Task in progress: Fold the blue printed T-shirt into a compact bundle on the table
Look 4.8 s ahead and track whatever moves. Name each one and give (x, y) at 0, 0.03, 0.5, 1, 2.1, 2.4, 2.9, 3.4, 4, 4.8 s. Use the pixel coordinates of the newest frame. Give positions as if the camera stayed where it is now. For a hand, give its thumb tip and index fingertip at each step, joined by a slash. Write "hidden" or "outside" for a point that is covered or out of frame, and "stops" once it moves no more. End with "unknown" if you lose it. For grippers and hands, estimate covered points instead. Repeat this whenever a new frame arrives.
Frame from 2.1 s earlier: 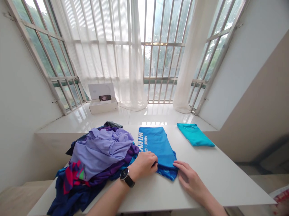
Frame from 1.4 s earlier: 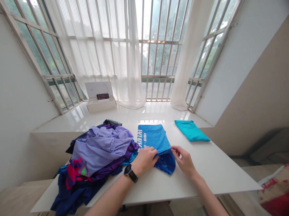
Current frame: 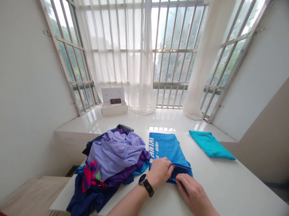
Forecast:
blue printed T-shirt: (168, 155) (168, 155) (168, 155) (168, 154) (170, 158) (170, 158) (170, 158) (171, 159) (173, 163) (175, 168)
left hand: (174, 165)/(170, 169) (173, 164)/(170, 169) (171, 161)/(168, 166) (176, 168)/(175, 166) (177, 186)/(172, 178) (175, 185)/(173, 179) (175, 191)/(172, 185) (179, 181)/(175, 163) (184, 194)/(177, 167) (188, 205)/(179, 170)
right hand: (178, 182)/(174, 181) (178, 180)/(174, 178) (175, 178)/(175, 179) (176, 168)/(177, 172) (193, 184)/(188, 182) (193, 186)/(189, 182) (194, 191)/(191, 188) (179, 175)/(176, 163) (179, 182)/(178, 167) unknown

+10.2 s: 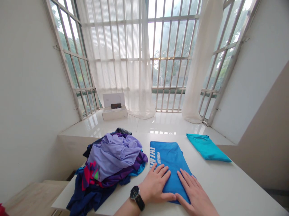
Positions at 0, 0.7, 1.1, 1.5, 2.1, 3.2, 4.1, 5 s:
blue printed T-shirt: (169, 167) (171, 182) (173, 187) (168, 154) (169, 158) (170, 159) (179, 170) (170, 165)
left hand: (175, 198)/(173, 171) outside/(173, 200) (147, 215)/(162, 200) (152, 165)/(158, 164) (155, 157)/(154, 161) (162, 167)/(162, 156) (168, 176)/(164, 168) (170, 188)/(170, 173)
right hand: (176, 193)/(176, 173) outside/(182, 195) outside/(184, 202) (188, 174)/(179, 166) (184, 164)/(188, 170) (166, 169)/(167, 159) (175, 183)/(178, 181) (168, 159)/(169, 153)

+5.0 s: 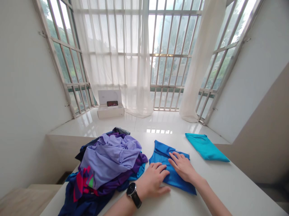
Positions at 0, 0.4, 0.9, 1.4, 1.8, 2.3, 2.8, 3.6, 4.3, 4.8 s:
blue printed T-shirt: (171, 166) (171, 164) (171, 162) (169, 162) (169, 161) (170, 162) (171, 162) (170, 166) (171, 171) (174, 174)
left hand: (172, 192)/(171, 175) (169, 189)/(168, 180) (166, 175)/(164, 176) (162, 167)/(162, 166) (160, 164)/(161, 164) (163, 180)/(164, 171) (159, 169)/(160, 170) (158, 167)/(158, 167) (158, 166)/(155, 170) (166, 173)/(166, 168)
right hand: (169, 160)/(169, 154) (180, 187)/(176, 173) (175, 184)/(174, 170) (183, 179)/(180, 169) (189, 179)/(182, 168) (191, 180)/(182, 170) (189, 176)/(185, 172) (187, 172)/(188, 178) (188, 175)/(191, 181) (187, 179)/(190, 188)

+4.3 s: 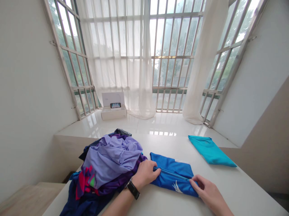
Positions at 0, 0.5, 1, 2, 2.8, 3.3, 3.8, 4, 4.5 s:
blue printed T-shirt: (172, 174) (175, 178) (169, 176) (178, 180) (176, 182) (176, 184) (178, 186) (178, 186) (174, 171)
left hand: (159, 169)/(156, 172) (167, 176)/(167, 171) (173, 196)/(170, 180) (161, 176)/(156, 171) (159, 180)/(164, 172) (162, 186)/(164, 180) (163, 203)/(157, 198) (161, 194)/(158, 193) (158, 173)/(156, 176)
right hand: (190, 179)/(193, 186) (188, 183)/(192, 193) unknown

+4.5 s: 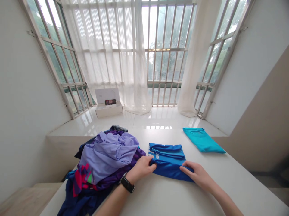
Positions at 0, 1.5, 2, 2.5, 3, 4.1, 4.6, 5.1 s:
left hand: (155, 164)/(152, 167) (152, 161)/(149, 160) (153, 164)/(156, 167) (146, 164)/(152, 166) (154, 152)/(155, 147) (154, 157)/(154, 157) (153, 155)/(152, 154) (153, 155)/(153, 155)
right hand: (179, 165)/(184, 172) (181, 162)/(185, 168) (181, 162)/(186, 164) (175, 165)/(174, 167) (172, 153)/(171, 152) (179, 156)/(170, 151) (180, 157)/(172, 154) (181, 158)/(174, 156)

